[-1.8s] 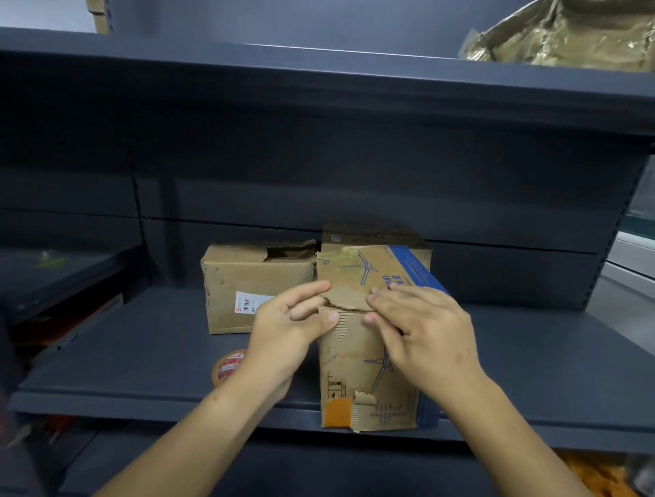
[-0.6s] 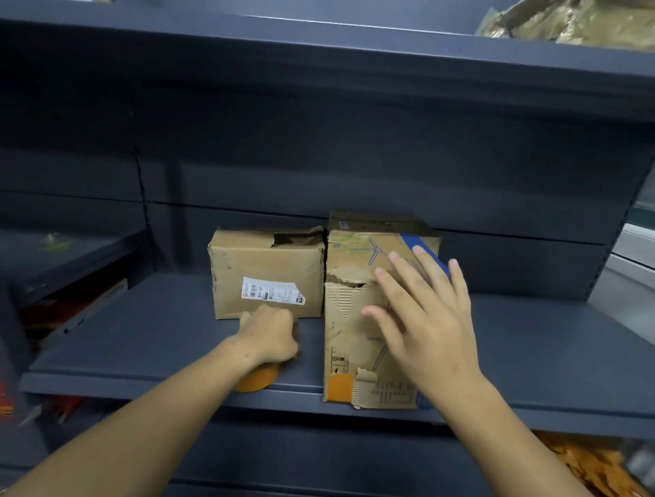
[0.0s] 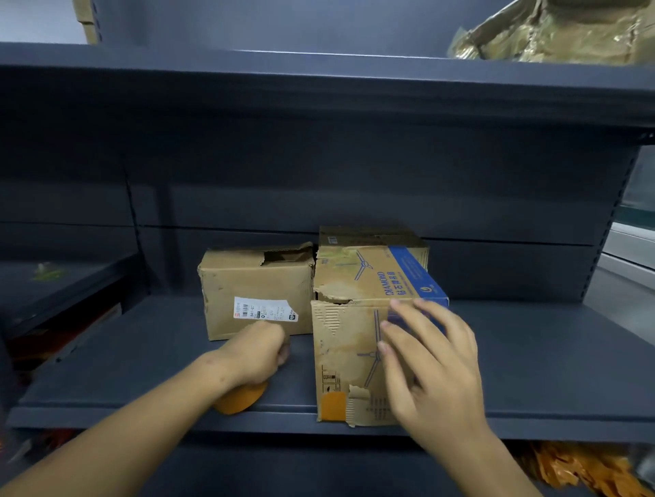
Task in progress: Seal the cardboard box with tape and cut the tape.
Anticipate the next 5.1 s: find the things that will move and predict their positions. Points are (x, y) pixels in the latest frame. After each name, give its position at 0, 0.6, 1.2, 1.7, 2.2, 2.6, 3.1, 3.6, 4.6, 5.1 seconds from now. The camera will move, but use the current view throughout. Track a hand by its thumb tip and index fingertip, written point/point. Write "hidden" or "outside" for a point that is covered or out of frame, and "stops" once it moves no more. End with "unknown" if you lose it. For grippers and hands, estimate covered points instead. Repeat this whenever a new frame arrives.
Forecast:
orange tape roll: (241, 391) (258, 407) (346, 423) (349, 389) (346, 388) (345, 391) (348, 395) (346, 398) (358, 407) (357, 411)
left hand: (266, 354)/(279, 363) (277, 332)/(278, 343) (353, 258)/(362, 262) (336, 256)/(346, 258) (340, 261)/(346, 267) (345, 273)/(338, 250) (326, 323)/(348, 287) (317, 320)/(347, 286) (355, 305)/(362, 288) (361, 306)/(364, 281)
right hand: (390, 338)/(385, 326) (258, 429)/(279, 390) (350, 360)/(346, 403) (348, 342)/(341, 371) (344, 347)/(337, 371) (343, 349)/(336, 368) (344, 377)/(335, 356) (348, 361)/(336, 370) (354, 381)/(360, 364) (360, 380)/(357, 372)

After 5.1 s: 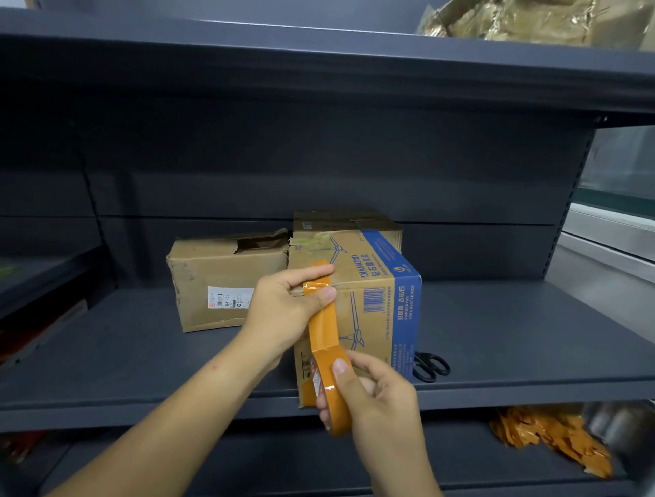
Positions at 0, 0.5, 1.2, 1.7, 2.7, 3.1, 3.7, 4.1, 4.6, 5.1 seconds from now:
orange tape roll: (332, 390) (332, 396) (323, 391) (318, 393) (324, 397) (326, 394) (326, 395) (325, 397) (318, 404) (287, 401)
black-handled scissors: (427, 365) (427, 365) (427, 365) (418, 363) (420, 355) (414, 321) (382, 318) stops
left hand: (335, 289)/(337, 265) (329, 292)/(317, 245) (321, 339)/(315, 333) (318, 322)/(321, 330) (311, 323)/(314, 327) (308, 324)/(314, 324) (303, 324)/(311, 323) (304, 320)/(312, 322) (301, 324)/(311, 338) (269, 334)/(273, 346)
right hand: (335, 361)/(332, 353) (326, 387)/(342, 353) (417, 342)/(423, 350) (409, 363)/(429, 363) (442, 395)/(441, 365) (431, 351)/(433, 334) (387, 341)/(397, 335) (386, 337)/(398, 333) (392, 342)/(392, 330) (395, 346)/(394, 337)

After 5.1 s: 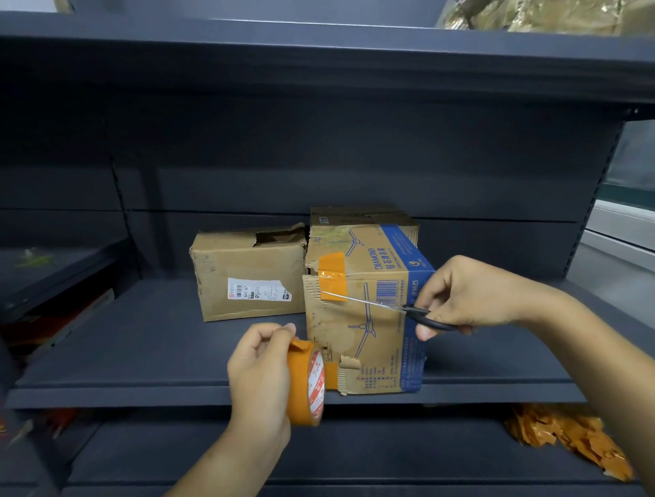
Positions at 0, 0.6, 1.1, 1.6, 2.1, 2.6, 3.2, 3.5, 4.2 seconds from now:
orange tape roll: (306, 385) (252, 368) (254, 354) (250, 349) (247, 345) (241, 344) stops
black-handled scissors: (402, 309) (480, 257) (435, 342) (431, 352) stops
left hand: (288, 323)/(292, 335) (243, 320)/(239, 313) (263, 310)/(267, 312) (292, 337)/(288, 333) (279, 346)/(295, 316) (286, 255)/(292, 233) (338, 285)/(340, 261) (339, 284)/(331, 240) (334, 296)/(304, 247)
right hand: (412, 336)/(410, 328) (477, 275)/(469, 279) (434, 344)/(457, 347) (429, 351)/(443, 346) (429, 350)/(450, 359) (430, 242)/(423, 238) (355, 281)/(350, 264) (346, 275)/(343, 269) (333, 281)/(329, 269)

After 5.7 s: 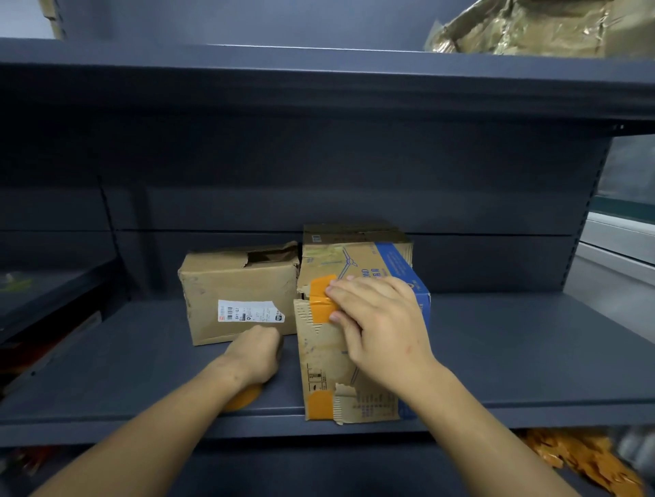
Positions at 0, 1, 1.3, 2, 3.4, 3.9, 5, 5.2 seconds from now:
orange tape roll: (241, 391) (232, 413) (272, 405) (310, 388) (306, 386) (309, 388) (329, 409) (333, 408)
left hand: (273, 353)/(274, 360) (273, 306)/(276, 318) (295, 284)/(298, 295) (315, 245)/(322, 252) (319, 267)/(312, 263) (321, 277)/(329, 265) (331, 297)/(333, 277) (329, 311)/(332, 287)
right hand: (337, 312)/(331, 291) (234, 438)/(233, 440) (251, 403)/(258, 395) (299, 377)/(298, 361) (299, 357)/(290, 353) (298, 375)/(307, 346) (329, 385)/(325, 366) (333, 388)/(330, 365)

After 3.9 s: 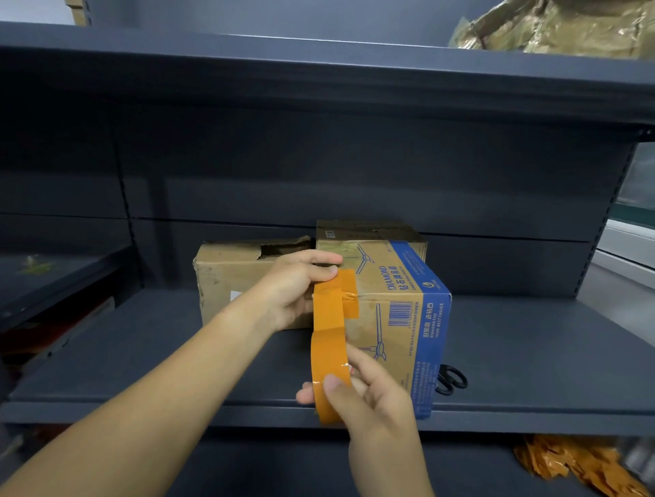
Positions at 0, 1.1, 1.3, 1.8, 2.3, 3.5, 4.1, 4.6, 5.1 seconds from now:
orange tape roll: (331, 379) (347, 400) (351, 400) (352, 408) (363, 401) (335, 399) (333, 399) (334, 397) (330, 391)
black-handled scissors: (448, 378) (448, 378) (448, 378) (448, 378) (448, 378) (444, 377) (448, 375) (450, 365) (488, 273)
left hand: (336, 272)/(345, 261) (348, 292)/(349, 272) (345, 306)/(349, 282) (345, 302)/(352, 279) (349, 305)/(344, 259) (334, 339)/(334, 337) (331, 341)/(326, 331) (331, 337)/(325, 326) (327, 329)/(319, 328)
right hand: (314, 367)/(324, 339) (344, 378)/(339, 360) (348, 382)/(345, 359) (358, 388)/(350, 364) (362, 389)/(367, 355) (444, 376)/(462, 392) (468, 380)/(469, 384) (454, 369)/(461, 378) (477, 295)/(487, 307)

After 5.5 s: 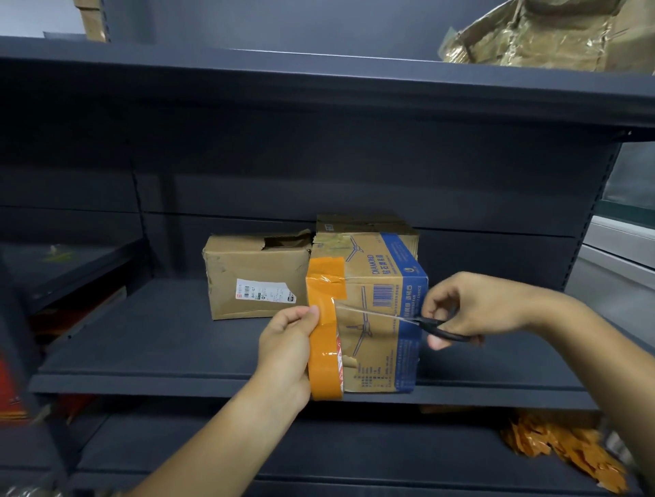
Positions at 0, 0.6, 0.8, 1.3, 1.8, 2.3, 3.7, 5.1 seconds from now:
orange tape roll: (325, 362) (316, 362) (311, 362) (309, 366) (304, 367) (298, 371) (227, 341) (229, 335)
black-handled scissors: (409, 321) (391, 311) (381, 309) (377, 312) (359, 313) (367, 309) (435, 344) (422, 351)
left hand: (319, 307)/(317, 307) (318, 310)/(319, 307) (314, 309)/(316, 307) (311, 311)/(313, 308) (307, 312)/(310, 309) (309, 315)/(312, 313) (277, 344)/(264, 350) (325, 275)/(317, 240)
right hand: (423, 347)/(430, 333) (394, 327)/(409, 326) (387, 325)/(403, 324) (384, 331)/(403, 331) (360, 332)/(385, 334) (369, 330)/(393, 327) (425, 348)/(455, 362) (418, 354)/(428, 345)

